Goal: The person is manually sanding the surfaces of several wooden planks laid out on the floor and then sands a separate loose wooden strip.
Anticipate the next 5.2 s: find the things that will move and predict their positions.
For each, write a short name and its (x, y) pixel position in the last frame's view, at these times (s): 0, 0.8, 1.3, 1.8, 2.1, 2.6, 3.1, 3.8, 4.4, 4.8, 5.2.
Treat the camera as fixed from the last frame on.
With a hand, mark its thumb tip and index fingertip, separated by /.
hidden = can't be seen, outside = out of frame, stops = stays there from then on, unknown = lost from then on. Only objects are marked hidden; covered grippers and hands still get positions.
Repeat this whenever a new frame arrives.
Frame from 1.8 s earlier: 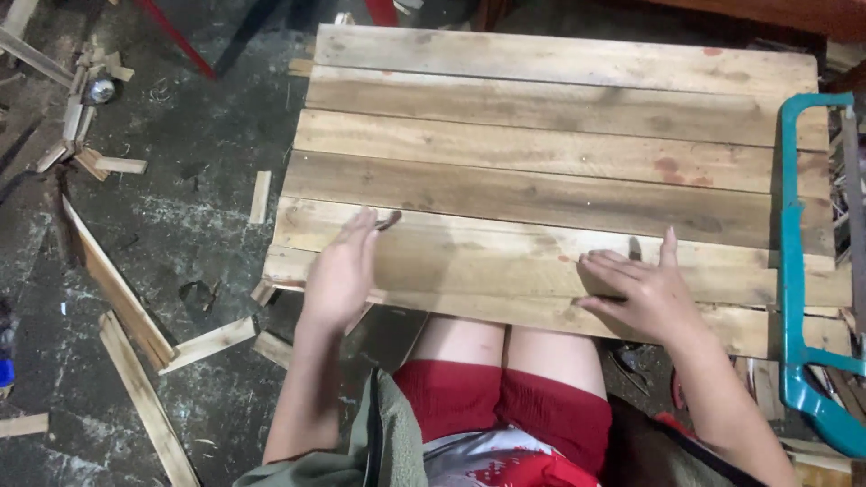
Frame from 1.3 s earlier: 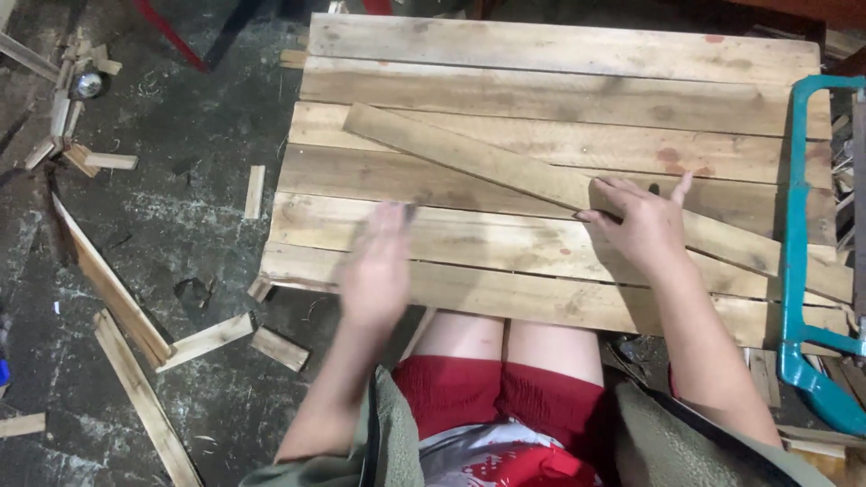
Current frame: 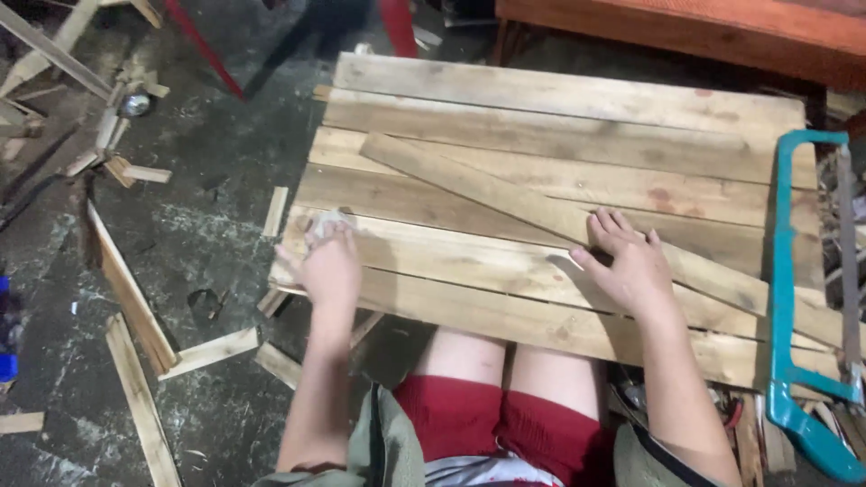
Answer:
folded piece of sandpaper: (329, 230) (343, 237) (549, 279) (553, 270) (489, 273) (547, 271) (439, 261) (479, 260) (354, 229) (492, 261) (388, 237)
left hand: (333, 236)/(333, 224) (314, 254)/(331, 224) (554, 307)/(557, 283) (568, 292)/(563, 268) (501, 295)/(496, 274) (560, 300)/(563, 275) (431, 293)/(433, 283) (486, 287)/(478, 263) (374, 240)/(361, 234) (492, 288)/(497, 261) (398, 259)/(389, 244)
right hand: (571, 249)/(587, 218) (578, 256)/(593, 220) (586, 249)/(590, 221) (600, 242)/(592, 221) (595, 245)/(590, 221) (595, 245)/(592, 223) (581, 258)/(594, 222) (569, 274)/(597, 222) stops

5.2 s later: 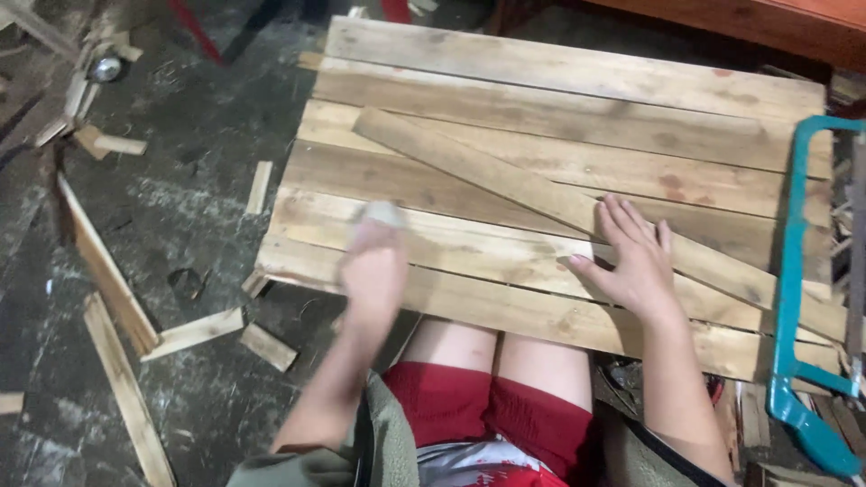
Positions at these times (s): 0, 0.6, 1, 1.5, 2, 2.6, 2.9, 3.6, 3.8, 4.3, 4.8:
folded piece of sandpaper: (380, 221) (450, 227) (564, 268) (437, 239) (507, 290) (524, 281) (625, 324) (700, 345) (611, 336) (623, 339) (619, 319)
left hand: (392, 244)/(381, 229) (468, 250)/(461, 241) (563, 296)/(561, 271) (454, 273)/(440, 250) (458, 299)/(463, 282) (435, 295)/(425, 260) (424, 287)/(426, 261) stops
right hand: (570, 262)/(598, 207) (584, 246)/(593, 211) (586, 246)/(596, 214) (582, 247)/(596, 213) (531, 290)/(541, 244) (502, 322)/(502, 287) (613, 345)/(603, 350) (671, 369)/(679, 348) (590, 361)/(598, 338) (591, 368)/(594, 348) (589, 343)/(590, 326)

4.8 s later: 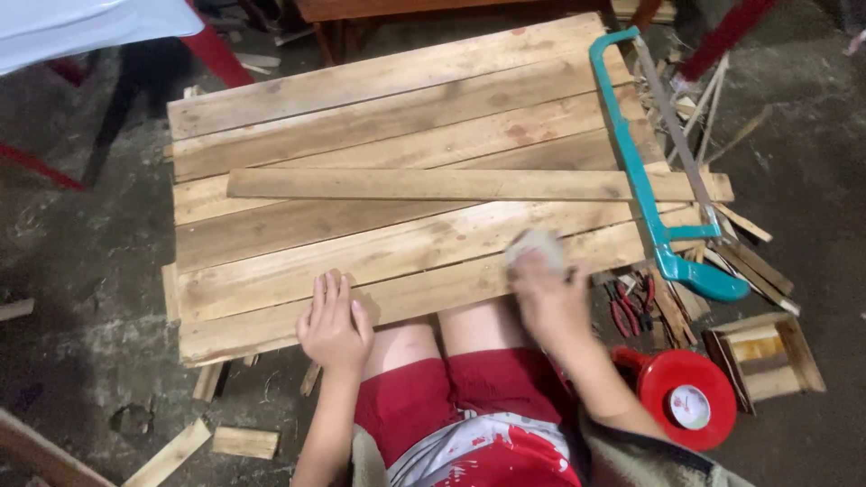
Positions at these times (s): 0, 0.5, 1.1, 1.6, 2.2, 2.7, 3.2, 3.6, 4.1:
folded piece of sandpaper: (533, 254) (590, 232) (544, 227) (590, 226) (604, 228) (485, 229) (455, 230) (421, 235) (426, 240)
right hand: (517, 284)/(513, 270) (561, 249)/(563, 234) (534, 254)/(531, 236) (583, 252)/(576, 242) (596, 250)/(595, 233) (481, 256)/(475, 239) (442, 261)/(435, 249) (416, 260)/(410, 244) (424, 274)/(417, 261)

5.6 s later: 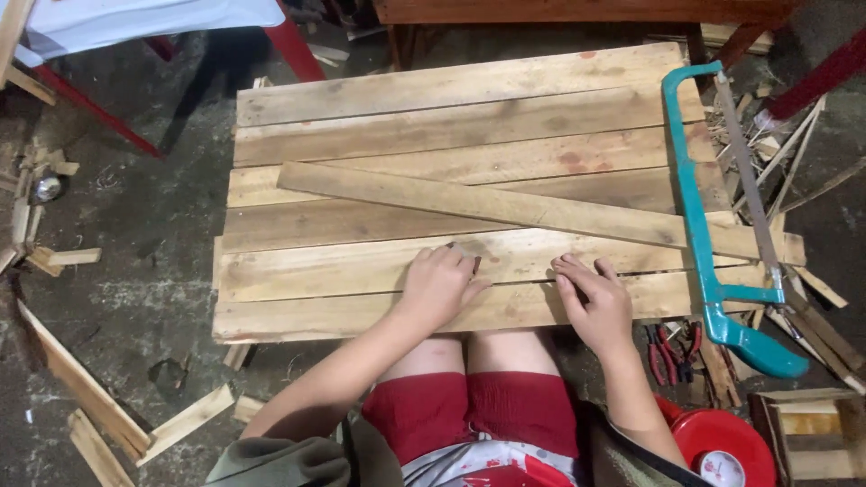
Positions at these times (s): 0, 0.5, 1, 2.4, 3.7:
folded piece of sandpaper: (457, 257) (454, 251) (469, 259) (350, 263) (240, 274)
left hand: (482, 284)/(469, 267) (463, 273)/(478, 249) (493, 275)/(499, 250) (367, 278)/(363, 255) (268, 277)/(253, 263)
right hand: (557, 277)/(553, 270) (554, 276)/(552, 270) (552, 279)/(555, 269) (460, 282)/(462, 249) (472, 292)/(465, 259)

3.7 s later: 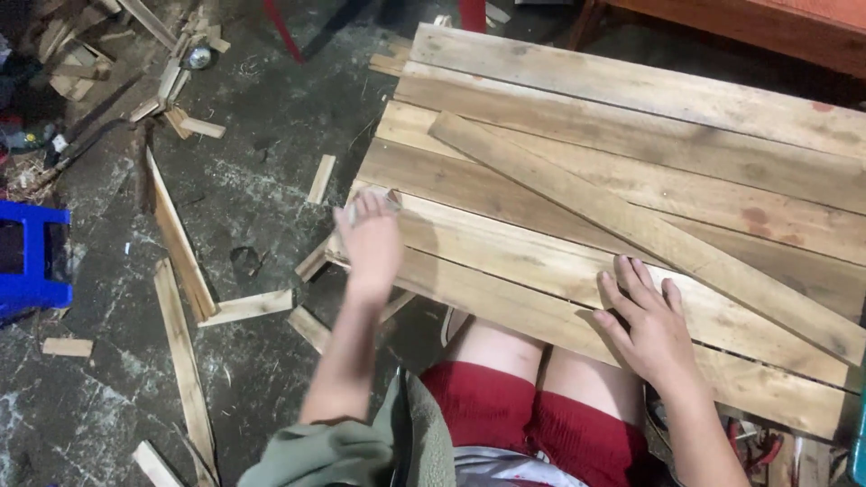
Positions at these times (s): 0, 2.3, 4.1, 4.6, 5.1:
folded piece of sandpaper: (371, 206) (498, 265) (496, 209) (446, 184) (364, 197)
left hand: (395, 218)/(384, 200) (496, 299)/(518, 262) (492, 210)/(501, 184) (467, 197)/(456, 174) (354, 225)/(378, 202)
right hand: (597, 317)/(600, 280) (619, 310)/(620, 281) (611, 310)/(613, 280) stops

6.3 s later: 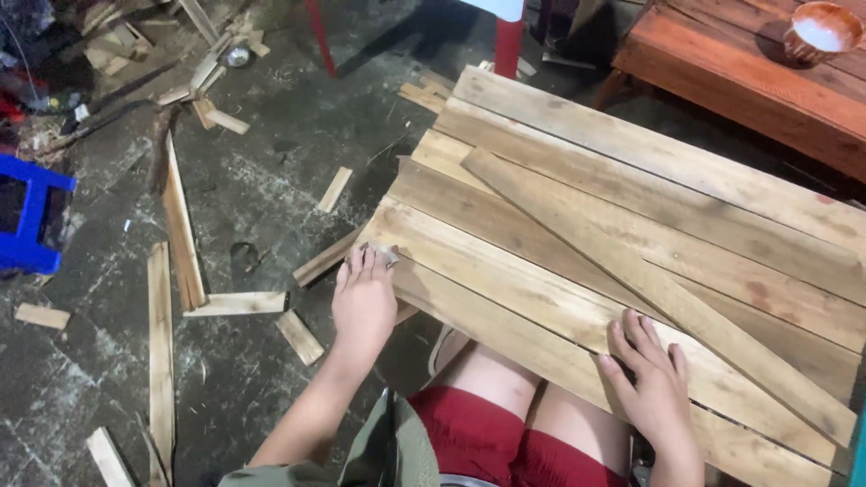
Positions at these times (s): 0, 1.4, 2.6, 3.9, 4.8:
folded piece of sandpaper: (375, 257) (429, 167) (588, 185) (528, 161) (496, 225)
left hand: (393, 269)/(381, 253) (436, 183)/(445, 159) (586, 182)/(591, 194) (540, 179)/(541, 163) (516, 278)/(506, 240)
right hand: (603, 357)/(608, 324) (605, 364)/(612, 329) (597, 365)/(610, 327) (595, 359)/(609, 324) outside

